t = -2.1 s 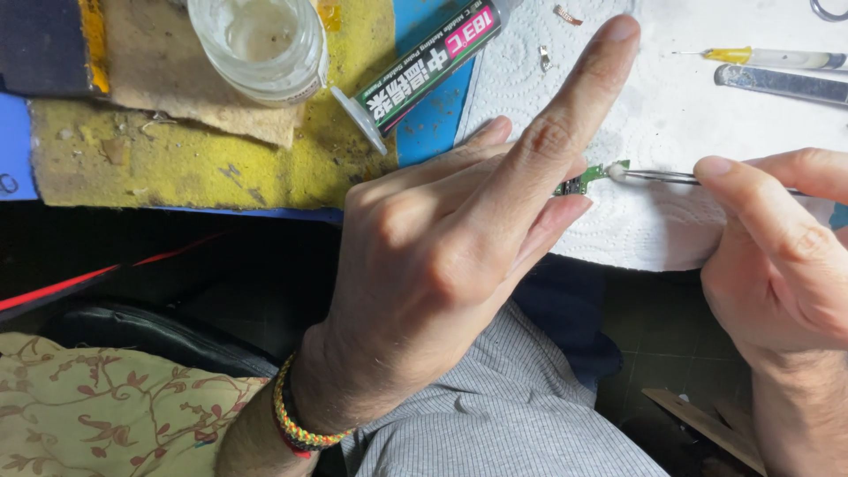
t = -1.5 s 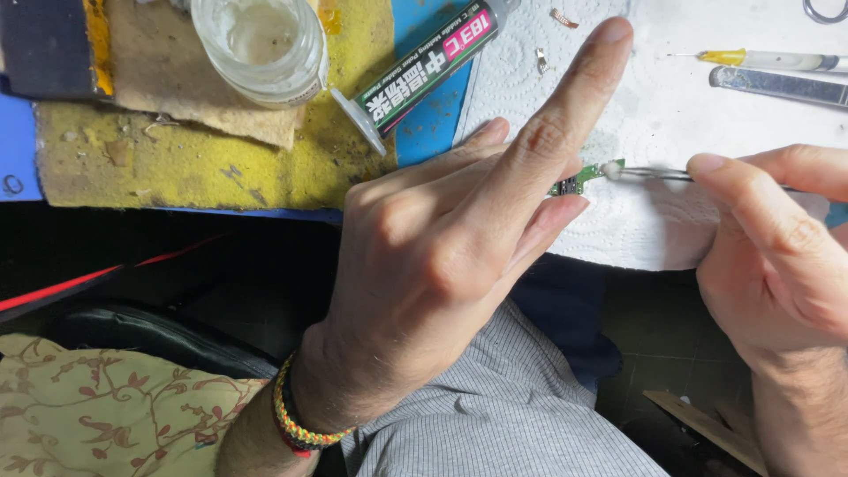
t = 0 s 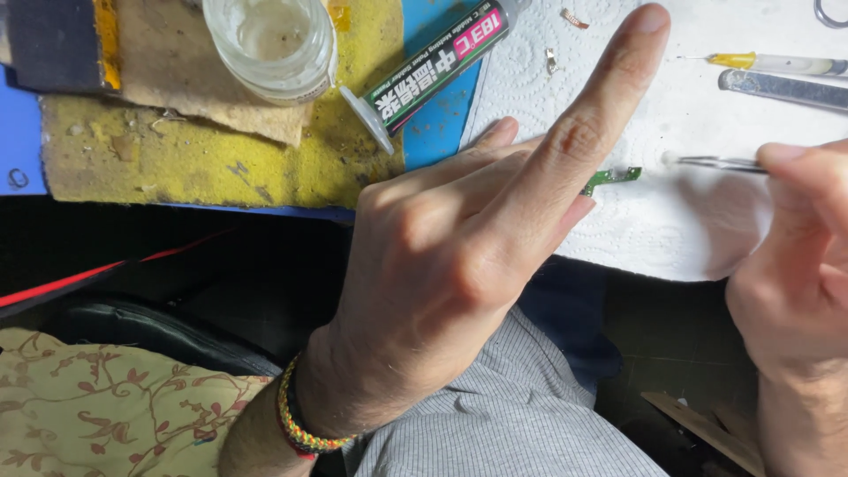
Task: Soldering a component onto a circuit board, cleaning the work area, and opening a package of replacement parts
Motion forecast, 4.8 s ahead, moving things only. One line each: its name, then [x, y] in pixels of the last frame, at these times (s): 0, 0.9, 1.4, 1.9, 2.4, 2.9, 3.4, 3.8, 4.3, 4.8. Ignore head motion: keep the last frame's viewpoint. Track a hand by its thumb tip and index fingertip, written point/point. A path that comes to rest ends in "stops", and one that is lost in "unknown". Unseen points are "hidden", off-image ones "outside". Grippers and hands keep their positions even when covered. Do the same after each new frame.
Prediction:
small green circuit board: [603, 178] [600, 174] [601, 175] [600, 176] [599, 174] [577, 185] [587, 194] [606, 190] [603, 174] [585, 183]
black curved tweezers: [750, 166] [720, 172] [703, 176] [727, 180] [709, 170] [737, 173] [762, 176] [739, 192] [674, 188] [668, 189]
small white cotton wad: [669, 159] [642, 167] [626, 172] [647, 177] [631, 167] [657, 171] [680, 174] [658, 188] [629, 186] [598, 185]
left hand: [541, 132]/[646, 63] [559, 162]/[639, 64] [563, 159]/[638, 72] [568, 160]/[635, 70] [560, 153]/[643, 65] [622, 198]/[685, 141] [582, 154]/[585, 111] [567, 138]/[603, 121] [574, 136]/[590, 116] [566, 143]/[583, 115]

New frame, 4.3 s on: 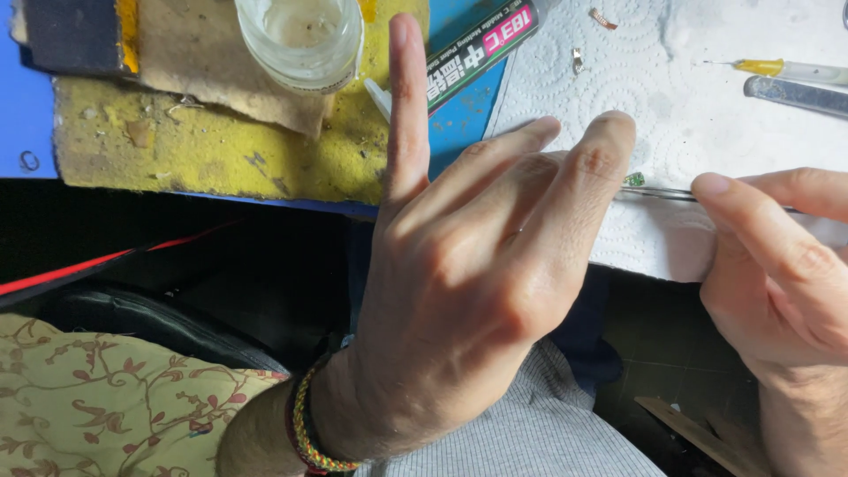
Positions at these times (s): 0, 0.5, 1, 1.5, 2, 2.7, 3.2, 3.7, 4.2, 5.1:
small green circuit board: [631, 180] [610, 189] [610, 190] [611, 187] [613, 187] [614, 189] [615, 189] [609, 189] [613, 188] [631, 182]
black curved tweezers: [689, 196] [683, 197] [689, 196] [683, 194] [692, 191] [762, 174] [702, 187] [697, 181] [755, 172] [766, 174]
small white cotton wad: [642, 192] [612, 190] [617, 188] [612, 188] [620, 183] [683, 166] [629, 180] [625, 175] [675, 165] [687, 167]
left hand: [602, 141]/[620, 121] [591, 147]/[613, 120] [601, 153]/[617, 116] [587, 145]/[621, 107] [608, 158]/[624, 104] [594, 158]/[621, 107] [600, 159]/[624, 109] [592, 162]/[622, 111] [588, 157]/[622, 105] [608, 145]/[650, 97]
right hand: [734, 177]/[714, 179] [751, 169]/[706, 174] [772, 173]/[715, 176] [761, 169]/[706, 177] [774, 175]/[712, 178] [810, 166]/[790, 162] [769, 164]/[724, 175] [758, 164]/[722, 171] [795, 170]/[774, 164] [817, 170]/[791, 160]

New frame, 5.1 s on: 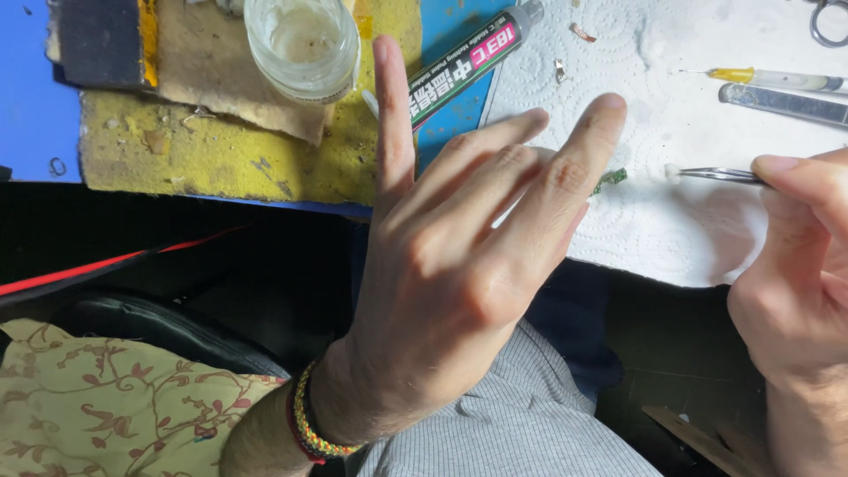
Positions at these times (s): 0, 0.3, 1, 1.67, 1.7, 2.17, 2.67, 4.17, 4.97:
small green circuit board: [604, 182] [572, 161] [585, 174] [556, 172] [555, 171] [536, 169] hidden [543, 177] hidden
black curved tweezers: [747, 176] [766, 173] [690, 194] [660, 190] [662, 190] [659, 188] [698, 180] [656, 173] [711, 183]
small white cotton wad: [672, 171] [689, 169] [612, 185] hidden hidden hidden hidden hidden hidden
left hand: [583, 148]/[617, 104] [597, 170]/[610, 154] [543, 147]/[566, 139] [542, 148]/[562, 134] [539, 147]/[562, 133] [553, 148]/[569, 134] [535, 155]/[573, 127] [573, 149]/[588, 102] [569, 137]/[588, 96]
right hand: [794, 172]/[770, 162] [804, 165]/[783, 164] [774, 173]/[711, 176] [742, 166]/[675, 177] [741, 167]/[674, 177] [738, 159]/[672, 180] [760, 163]/[717, 170] [715, 149]/[673, 163] [749, 172]/[725, 171]

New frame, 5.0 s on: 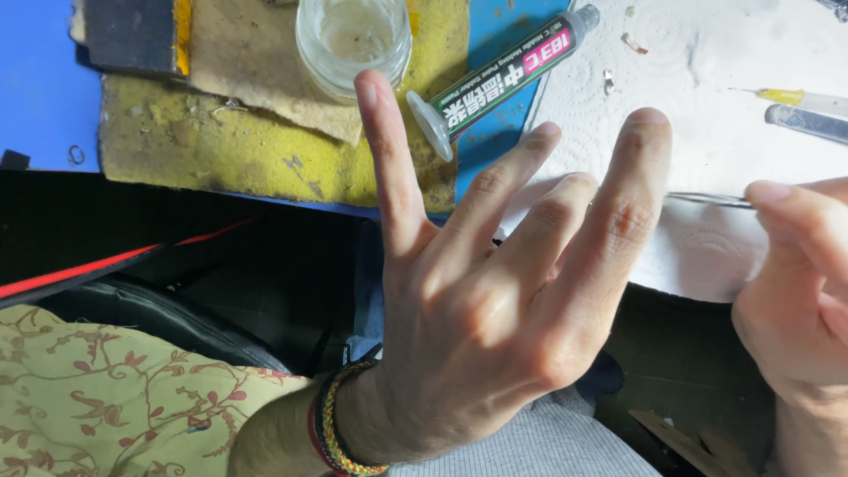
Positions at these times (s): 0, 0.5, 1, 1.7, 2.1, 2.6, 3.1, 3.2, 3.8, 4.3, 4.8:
black curved tweezers: [738, 203] [689, 203] [759, 191] [687, 196] [694, 187] [693, 186] [789, 162] [785, 158] [825, 154] outside [832, 171]
small white cotton wad: hidden hidden [680, 179] hidden hidden hidden [711, 153] [705, 149] [724, 136] hidden hidden
left hand: [625, 156]/[651, 116] [621, 159]/[648, 118] [621, 168]/[637, 124] [619, 174]/[643, 126] [615, 177]/[640, 129] [617, 175]/[645, 128] [622, 172]/[621, 120] [638, 184]/[615, 110] [794, 209]/[753, 145] outside [450, 391]/[486, 385]
right hand: [778, 194]/[754, 192] [783, 184]/[713, 189] [786, 199]/[766, 186] [765, 168]/[715, 175] [747, 170]/[720, 171] [744, 166]/[716, 168] [836, 158]/[809, 150] [835, 156]/[805, 149] outside/[837, 137] outside [825, 149]/[839, 134]

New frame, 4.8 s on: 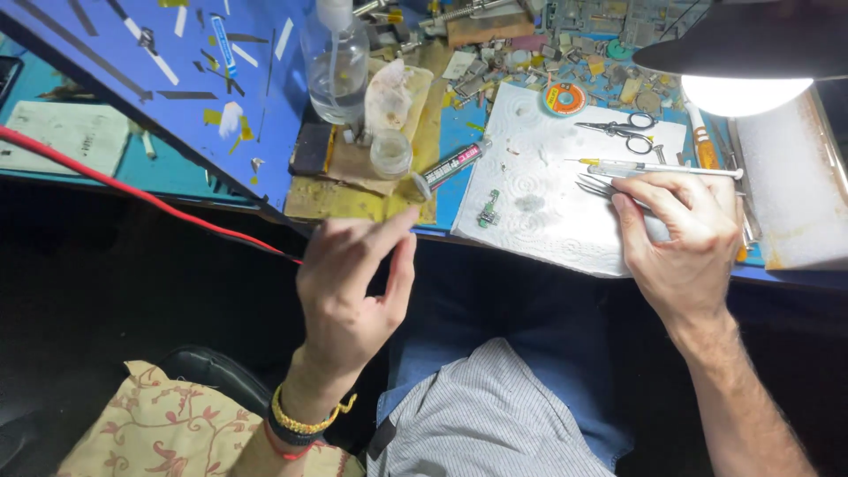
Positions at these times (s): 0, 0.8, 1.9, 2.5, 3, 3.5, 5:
black curved tweezers: [617, 196] [630, 211] hidden [629, 216] stops
solder paste syringe: [449, 167] [362, 177] [228, 297] [398, 281] [437, 279] [433, 290] [397, 272]
small translucent syringe cap: hidden hidden hidden [492, 247] [508, 259] [491, 284] hidden
left hand: [411, 223]/[415, 203] [366, 181]/[377, 137] [270, 276]/[277, 245] [450, 287]/[431, 239] [484, 291]/[466, 236] [478, 299]/[466, 250] [431, 285]/[417, 246]
right hand: [623, 191]/[621, 182] [621, 195]/[627, 176] [361, 166]/[350, 146] [496, 261]/[499, 225] [518, 275]/[520, 240] [493, 280]/[501, 270] [441, 275]/[468, 297]

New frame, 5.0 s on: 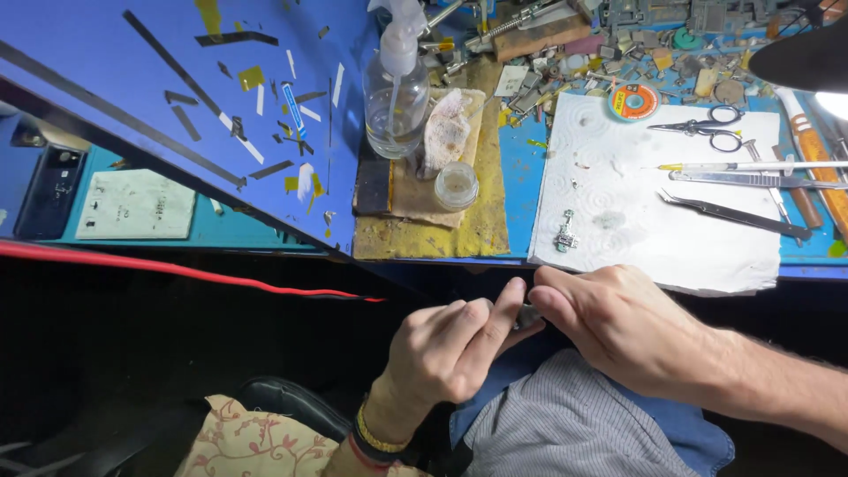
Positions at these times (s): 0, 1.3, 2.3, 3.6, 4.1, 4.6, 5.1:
solder paste syringe: [517, 319] hidden [390, 184] stops
clear spray bottle: [396, 95] [410, 74] [297, 440] outside hidden hidden hidden
blue plastic parts package: hidden outside hidden hidden outside [536, 88] [621, 315]
left hand: [533, 318]/[516, 280] [435, 145]/[346, 59] [341, 463]/[304, 376] outside [498, 419]/[495, 392] [498, 370]/[498, 340] [589, 299]/[601, 239]
right hand: [536, 303]/[564, 320] [392, 81]/[411, 4] [368, 466]/[331, 348] [631, 298]/[611, 259] outside unknown

